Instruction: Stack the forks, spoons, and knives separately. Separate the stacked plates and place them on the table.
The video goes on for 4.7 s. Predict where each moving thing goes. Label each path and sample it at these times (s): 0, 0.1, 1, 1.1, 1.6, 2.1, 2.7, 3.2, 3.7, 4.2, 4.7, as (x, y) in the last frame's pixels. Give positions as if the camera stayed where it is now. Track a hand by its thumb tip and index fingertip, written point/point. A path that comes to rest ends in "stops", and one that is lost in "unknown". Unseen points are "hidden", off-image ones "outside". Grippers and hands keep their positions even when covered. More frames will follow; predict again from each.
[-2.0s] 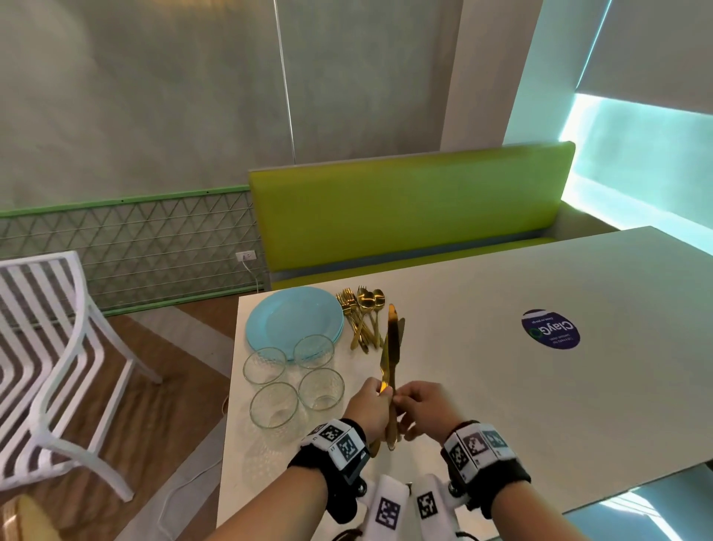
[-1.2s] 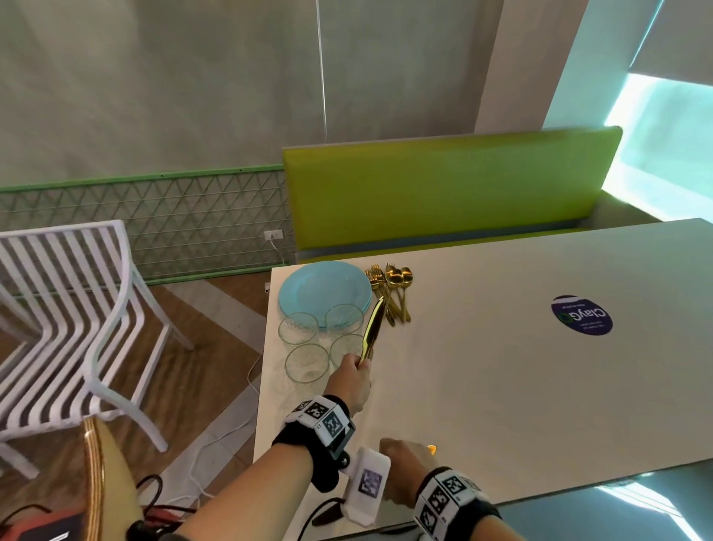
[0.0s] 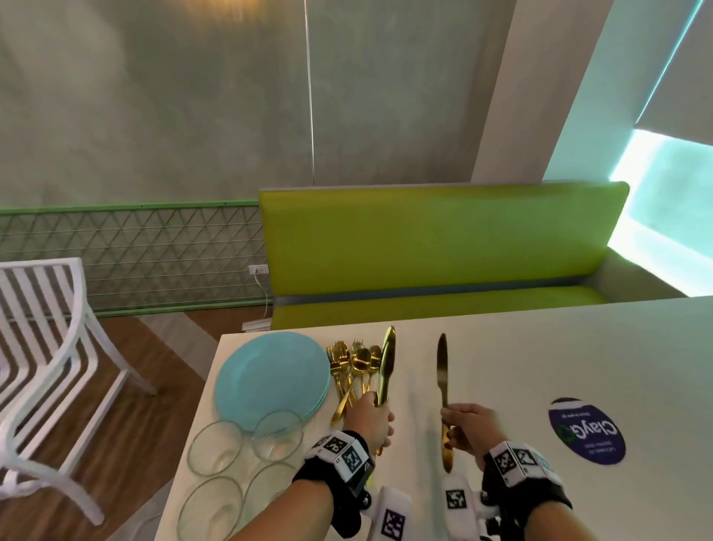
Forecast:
light blue plate: (272, 379) (272, 379) (272, 379) (272, 379) (272, 379) (272, 379) (279, 376) (290, 363) (351, 306) (446, 441) outside
gold knife: (385, 374) (394, 369) (392, 384) (389, 384) (377, 383) (378, 396) stops
left hand: (386, 399)/(391, 402) (394, 399)/(401, 401) (393, 393)/(388, 392) (391, 392)/(387, 394) (376, 388)/(368, 380) (302, 348)/(297, 345) (252, 374)/(249, 368) (262, 371)/(259, 362) (283, 338)/(272, 338) (338, 385)/(383, 391) (463, 494)/(485, 507)
right hand: (442, 420)/(445, 417) (430, 411)/(430, 407) (397, 394)/(395, 392) (394, 393)/(391, 391) (382, 389)/(378, 388) (336, 376)/(342, 377) (313, 389)/(324, 394) (319, 362)/(322, 362) (392, 311)/(399, 304) (534, 445)/(531, 397) outside

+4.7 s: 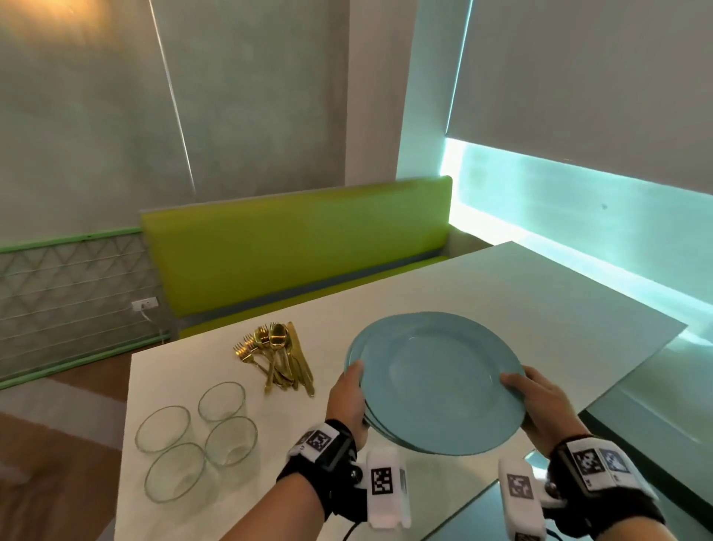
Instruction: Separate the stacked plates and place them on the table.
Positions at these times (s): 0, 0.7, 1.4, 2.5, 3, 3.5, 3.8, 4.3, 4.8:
light blue plate: (441, 383) (559, 337) (563, 355) (555, 345) stops
light blue plate: hidden (412, 323) (433, 331) (469, 399) (471, 410) (445, 403) stops
light blue plate: hidden hidden hidden (376, 382) (351, 383) (375, 379) (415, 368) (441, 309) (475, 298)
left hand: (367, 364)/(380, 366) (404, 304)/(400, 310) (439, 300)/(428, 312) (373, 357)/(361, 373) (329, 372)/(317, 381) (346, 361)/(341, 372) (366, 340)/(375, 350) (372, 282)/(372, 287) (365, 281)/(360, 292)
right hand: (500, 377)/(492, 367) (606, 350)/(600, 349) (596, 364)/(598, 373) (533, 410)/(525, 406) (510, 433)/(512, 434) (497, 421)/(501, 420) (485, 366)/(483, 371) (496, 290)/(488, 294) (501, 295)/(494, 291)

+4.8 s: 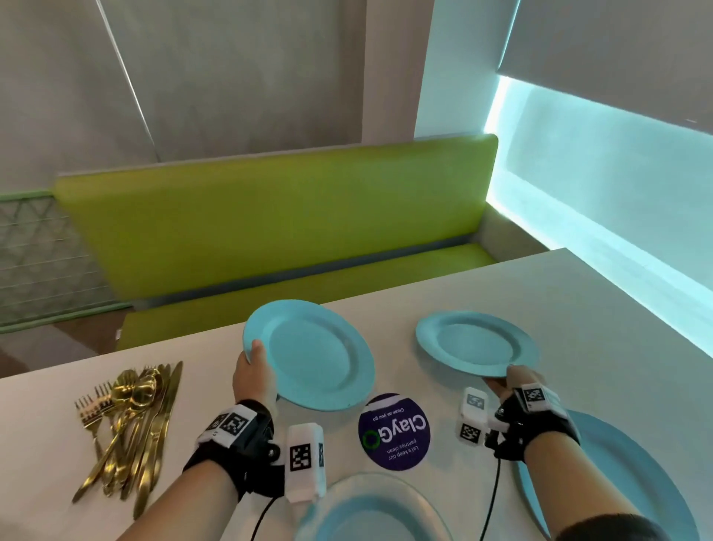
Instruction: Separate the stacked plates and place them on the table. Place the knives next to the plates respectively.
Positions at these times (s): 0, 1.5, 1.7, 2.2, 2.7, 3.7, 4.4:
light blue plate: (477, 342) (464, 311) stops
light blue plate: (310, 354) (326, 363) (322, 358) (318, 353) stops
gold knife: (158, 435) (158, 435) (158, 435) (158, 435) (158, 435) (157, 431) (177, 410)
left hand: (253, 341)/(259, 347) (238, 373)/(248, 385) (220, 391)/(226, 398) (204, 424)/(206, 424) (76, 527)/(77, 534) outside/(14, 472) (59, 439)/(59, 440)
right hand: (504, 370)/(494, 361) (372, 372)/(368, 366) (361, 366)/(361, 364) (362, 363)/(373, 359) (253, 440)/(242, 440) (135, 452)/(173, 450) (160, 430)/(181, 423)

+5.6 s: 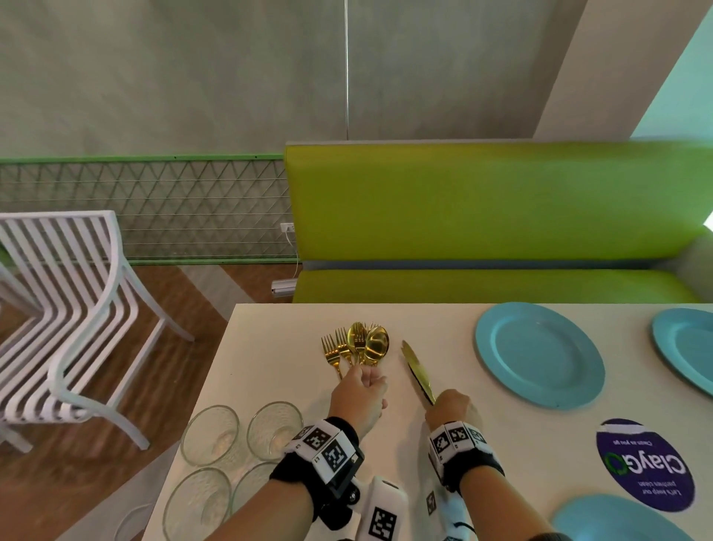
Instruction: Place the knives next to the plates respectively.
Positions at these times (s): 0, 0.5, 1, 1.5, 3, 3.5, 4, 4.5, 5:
gold knife: hidden hidden hidden hidden hidden (502, 509) (631, 532) outside outside
gold knife: (422, 379) (431, 383) (438, 411) outside (403, 529) outside (656, 510) (682, 461) (694, 475)
left hand: (382, 374)/(383, 372) (401, 386)/(403, 385) (442, 411)/(451, 425) outside outside outside outside (692, 499)/(702, 492) (709, 515)/(708, 504)
right hand: (438, 412)/(438, 412) (442, 416)/(444, 420) (434, 438)/(432, 438) outside outside outside outside outside outside

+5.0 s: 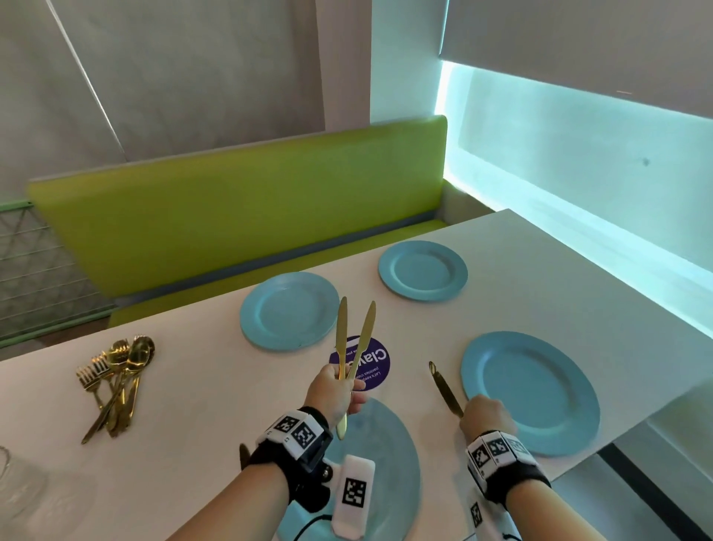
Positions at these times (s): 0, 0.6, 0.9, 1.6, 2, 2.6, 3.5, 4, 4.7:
gold knife: (358, 359) (335, 361) (333, 364) (351, 312) (364, 276) (362, 267) (380, 284) stops
gold knife: (341, 355) (319, 355) (299, 345) (262, 300) (264, 281) (260, 285) (225, 310) (224, 320) (223, 332)
left hand: (346, 377)/(353, 370) (321, 378)/(330, 374) (306, 374)/(306, 372) (261, 313)/(270, 315) (266, 289)/(272, 290) (260, 293)/(267, 292) (205, 336)/(201, 318) (148, 383)/(160, 353) (105, 345)/(105, 341)
right hand: (476, 415)/(471, 415) (416, 386)/(414, 381) (315, 377)/(306, 380) (357, 311)/(353, 311) (371, 280)/(371, 282) (367, 266)/(366, 272) (218, 337)/(212, 348) (155, 392)/(160, 399) (222, 322)/(225, 330)

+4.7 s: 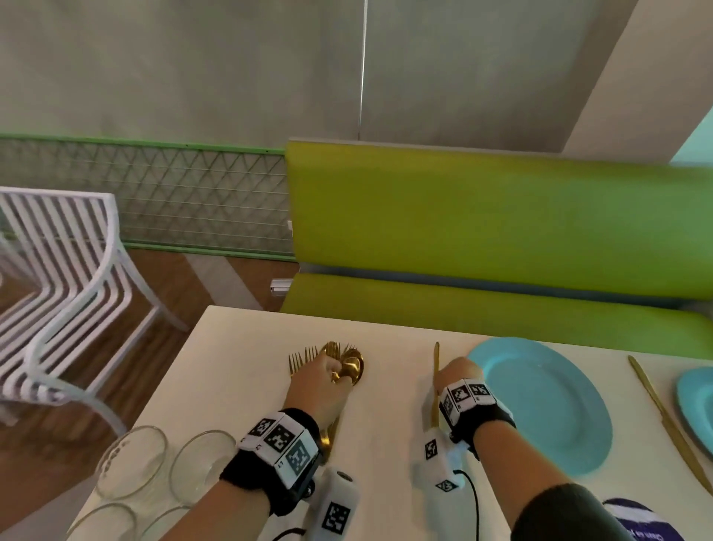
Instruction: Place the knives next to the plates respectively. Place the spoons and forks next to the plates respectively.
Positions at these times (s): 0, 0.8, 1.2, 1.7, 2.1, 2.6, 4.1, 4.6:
gold knife: (436, 385) (440, 351) (441, 361) stops
bunch of gold forks and spoons: (330, 374) (327, 375) (324, 381) (334, 401) (369, 416) (418, 487) (506, 338) (492, 340)
gold spoon: hidden hidden hidden hidden hidden hidden (638, 428) (625, 381)
left hand: (346, 371)/(340, 359) (346, 393)/(334, 384) (337, 409)/(302, 402) (328, 437)/(317, 437) (352, 466)/(346, 454) outside (500, 371)/(499, 374) (489, 371)/(486, 368)
right hand: (444, 377)/(442, 387) (442, 358)/(445, 359) (421, 369)/(422, 372) (391, 414)/(389, 418) (380, 457)/(364, 448) outside (647, 435)/(647, 445) (646, 400)/(642, 405)

